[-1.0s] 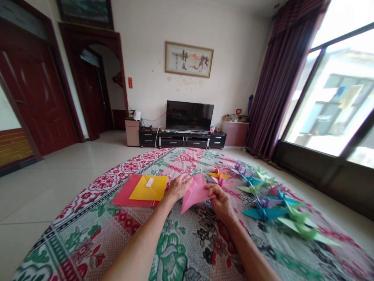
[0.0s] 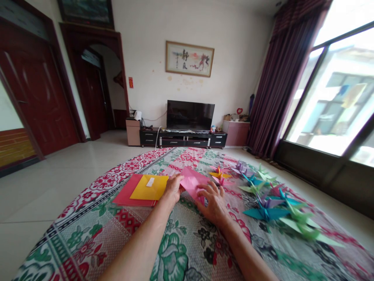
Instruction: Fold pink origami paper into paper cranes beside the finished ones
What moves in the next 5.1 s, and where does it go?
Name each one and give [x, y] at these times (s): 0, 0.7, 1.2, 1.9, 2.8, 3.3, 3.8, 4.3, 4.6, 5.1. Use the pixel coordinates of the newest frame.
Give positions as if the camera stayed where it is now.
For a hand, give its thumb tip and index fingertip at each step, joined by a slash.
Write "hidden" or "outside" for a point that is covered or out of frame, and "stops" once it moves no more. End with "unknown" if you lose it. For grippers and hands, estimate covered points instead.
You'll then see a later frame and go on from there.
pink origami paper: [194, 184] [193, 179] [194, 181] [197, 183] [194, 184] [194, 187] [196, 187] [198, 189] stops
right hand: [197, 200]/[197, 197] [205, 196]/[202, 186] [208, 193]/[204, 193] [214, 192]/[210, 190] [207, 199]/[204, 199] [212, 189]/[205, 190] [218, 183]/[219, 177] [209, 191]/[217, 176] [210, 188]/[215, 182] [212, 190]/[209, 184]

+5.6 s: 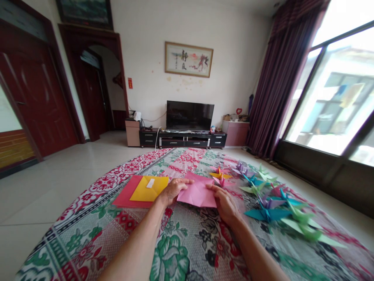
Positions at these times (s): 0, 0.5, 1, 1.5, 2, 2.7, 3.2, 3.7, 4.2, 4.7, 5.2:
pink origami paper: [198, 191] [200, 188] [203, 185] [201, 186] [203, 182] [204, 185] [202, 188] [201, 188] [202, 189] [201, 189] [200, 195]
left hand: [189, 188]/[195, 183] [184, 192]/[195, 179] [186, 196]/[197, 181] [192, 191]/[197, 186] [192, 182]/[192, 184] [194, 186]/[195, 174] [193, 180]/[192, 186] [192, 181]/[191, 186] [192, 181]/[192, 186] [191, 182]/[190, 188] [190, 186]/[189, 190]

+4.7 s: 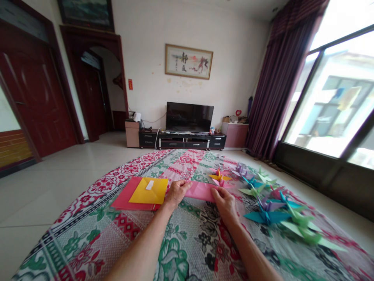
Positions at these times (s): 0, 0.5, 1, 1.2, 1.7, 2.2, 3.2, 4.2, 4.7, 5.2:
left hand: [191, 184]/[190, 190] [190, 188]/[189, 192] [190, 189]/[191, 180] [192, 188]/[192, 191] [197, 197]/[193, 195] [192, 200]/[191, 194] [191, 200]/[188, 192] [183, 190]/[188, 182] [192, 193]/[201, 192] [194, 191]/[199, 191]
right hand: [212, 189]/[210, 190] [211, 194]/[210, 196] [211, 194]/[211, 186] [207, 195]/[204, 196] [202, 198]/[203, 197] [207, 199]/[204, 195] [211, 200]/[208, 192] [205, 195]/[202, 187] [208, 187]/[207, 181] [208, 195]/[201, 188]

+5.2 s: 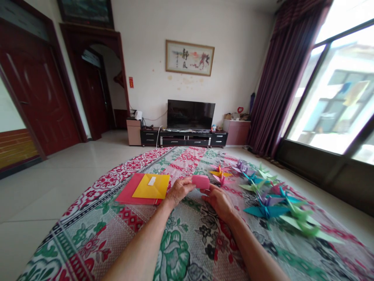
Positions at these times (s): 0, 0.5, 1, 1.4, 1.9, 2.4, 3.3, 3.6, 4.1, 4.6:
pink origami paper: [200, 183] [200, 184] [199, 190] [199, 190] [199, 191] [200, 191] [200, 191] stops
left hand: [195, 186]/[200, 186] [196, 186]/[198, 187] [197, 186]/[201, 185] [198, 186]/[198, 176] [198, 185]/[198, 189] [198, 185]/[199, 189] [198, 185]/[198, 191] [197, 185]/[196, 191] [197, 185]/[198, 190] [197, 186]/[198, 189]
right hand: [208, 190]/[202, 183] [202, 187]/[200, 189] [201, 189]/[201, 183] [202, 188]/[203, 181] [203, 187]/[204, 179] stops

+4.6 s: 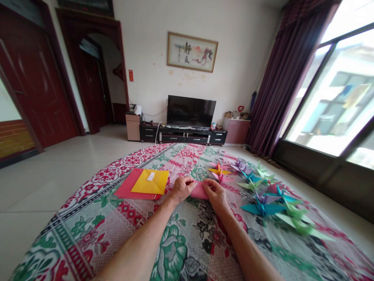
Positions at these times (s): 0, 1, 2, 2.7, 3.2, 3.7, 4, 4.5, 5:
left hand: [196, 183]/[197, 186] [193, 183]/[193, 188] [192, 186]/[194, 186] [187, 190]/[189, 193] [191, 194]/[188, 198] [190, 194]/[189, 199] [189, 195]/[188, 200] [192, 193]/[188, 200] [188, 195]/[187, 199]
right hand: [204, 184]/[203, 181] [203, 188]/[201, 182] [198, 189]/[196, 189] [198, 191]/[191, 190] stops

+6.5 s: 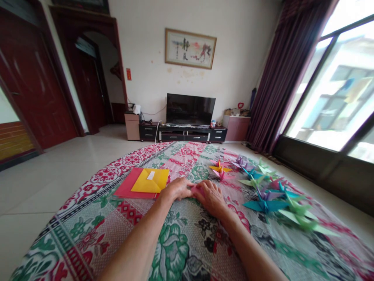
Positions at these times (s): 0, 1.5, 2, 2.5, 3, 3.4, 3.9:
pink origami paper: [193, 189] [195, 190] [197, 191] [199, 190] [198, 190] [198, 190] [207, 180]
left hand: [195, 195]/[195, 187] [195, 194]/[194, 187] [194, 196]/[194, 185] [191, 196]/[192, 183] [191, 196]/[193, 182] [191, 193]/[193, 187] [196, 179]/[198, 179]
right hand: [196, 193]/[197, 188] [200, 193]/[197, 189] [204, 194]/[200, 187] [208, 192]/[206, 184] [205, 193]/[204, 181] [204, 192]/[205, 184] [221, 177]/[213, 173]

